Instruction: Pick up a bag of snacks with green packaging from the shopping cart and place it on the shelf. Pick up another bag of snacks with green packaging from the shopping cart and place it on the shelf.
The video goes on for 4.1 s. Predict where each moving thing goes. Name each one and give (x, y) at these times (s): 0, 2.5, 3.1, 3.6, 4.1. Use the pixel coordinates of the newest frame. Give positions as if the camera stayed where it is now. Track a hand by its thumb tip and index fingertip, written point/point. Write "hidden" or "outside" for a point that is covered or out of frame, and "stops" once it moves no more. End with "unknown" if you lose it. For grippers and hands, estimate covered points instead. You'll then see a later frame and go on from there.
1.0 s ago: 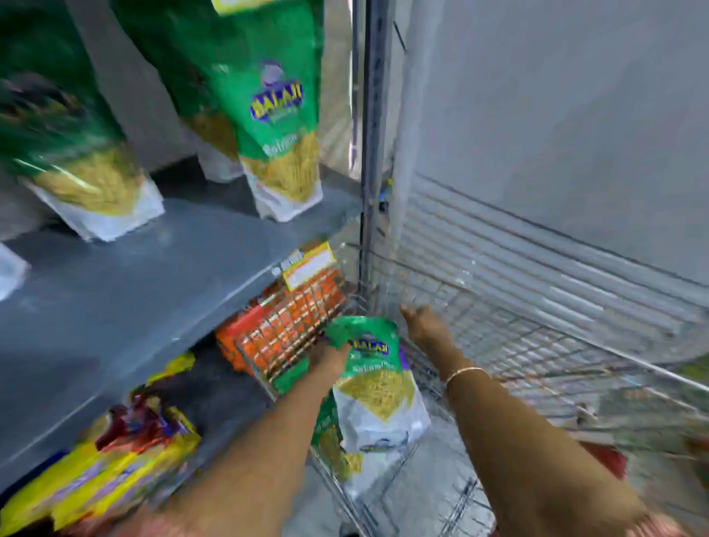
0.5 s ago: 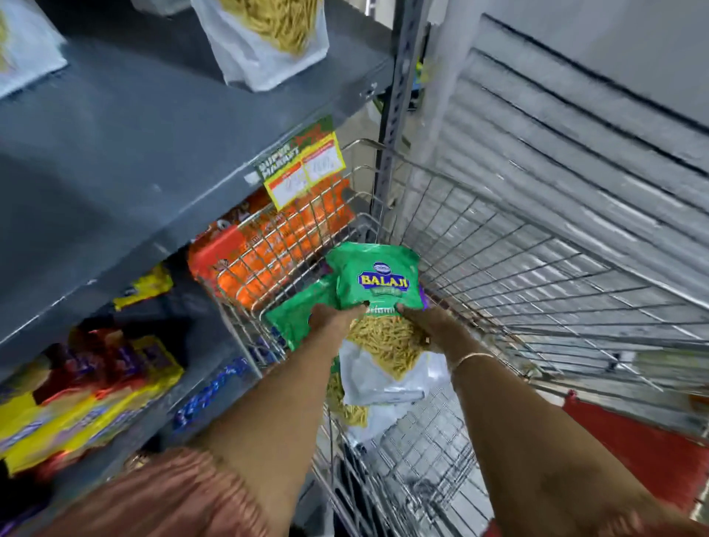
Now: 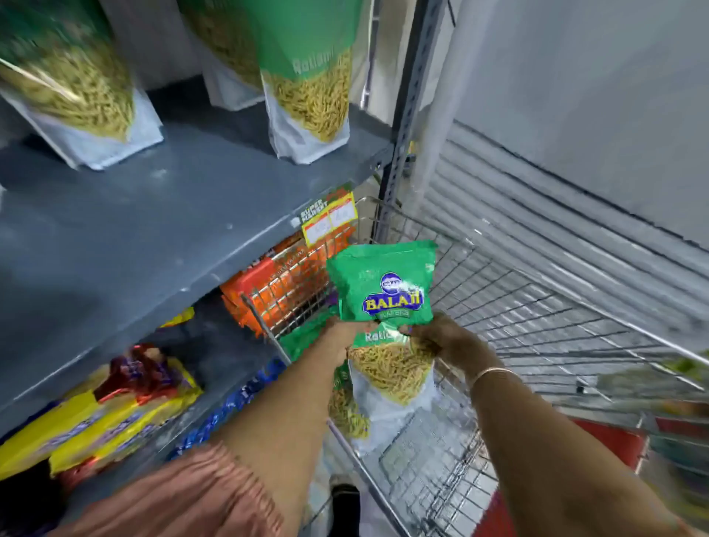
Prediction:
green Balaji Ratlami Sev bag: (388, 330) (114, 123) stops
green Balaji Ratlami Sev bag: (338, 387) (361, 362) (380, 316) (285, 232) outside
left hand: (383, 323)/(358, 325) (352, 339)/(356, 355) (381, 290)/(342, 296) (238, 215)/(200, 184) outside
right hand: (397, 337)/(395, 326) (369, 343)/(375, 346) (385, 311)/(390, 291) (288, 222)/(282, 179) outside

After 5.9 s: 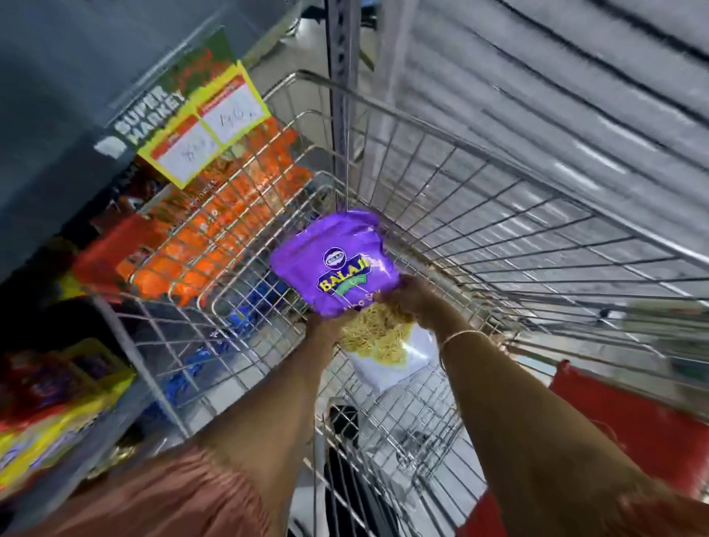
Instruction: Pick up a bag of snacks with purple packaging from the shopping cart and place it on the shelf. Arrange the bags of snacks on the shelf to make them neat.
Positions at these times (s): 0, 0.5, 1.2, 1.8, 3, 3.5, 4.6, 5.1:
purple Balaji Aloo Sev bag: (357, 297) (301, 275) hidden hidden hidden hidden hidden hidden
left hand: (358, 320)/(353, 312) (308, 304)/(287, 280) unknown
right hand: (377, 306)/(380, 302) (344, 291)/(346, 279) unknown

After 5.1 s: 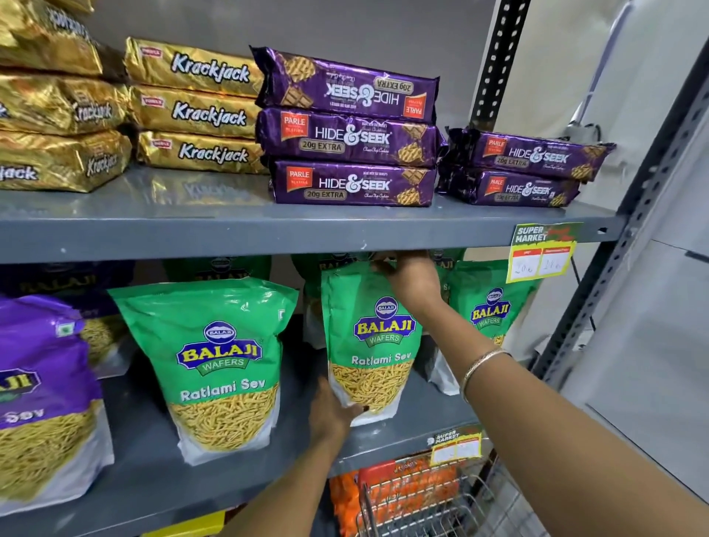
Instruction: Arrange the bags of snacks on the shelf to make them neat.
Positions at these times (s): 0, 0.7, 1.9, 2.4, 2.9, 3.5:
purple Balaji Aloo Sev bag: (39, 404) (39, 404) (38, 384) (70, 377) (43, 390) outside
left hand: (367, 407)/(333, 382) (238, 440)/(182, 410) (34, 486)/outside (14, 501)/outside outside (221, 449)/(193, 418)
right hand: (373, 262)/(378, 257) (231, 282)/(233, 272) outside/(46, 280) (43, 495)/(99, 437) (53, 500)/(96, 454) (250, 444)/(270, 415)

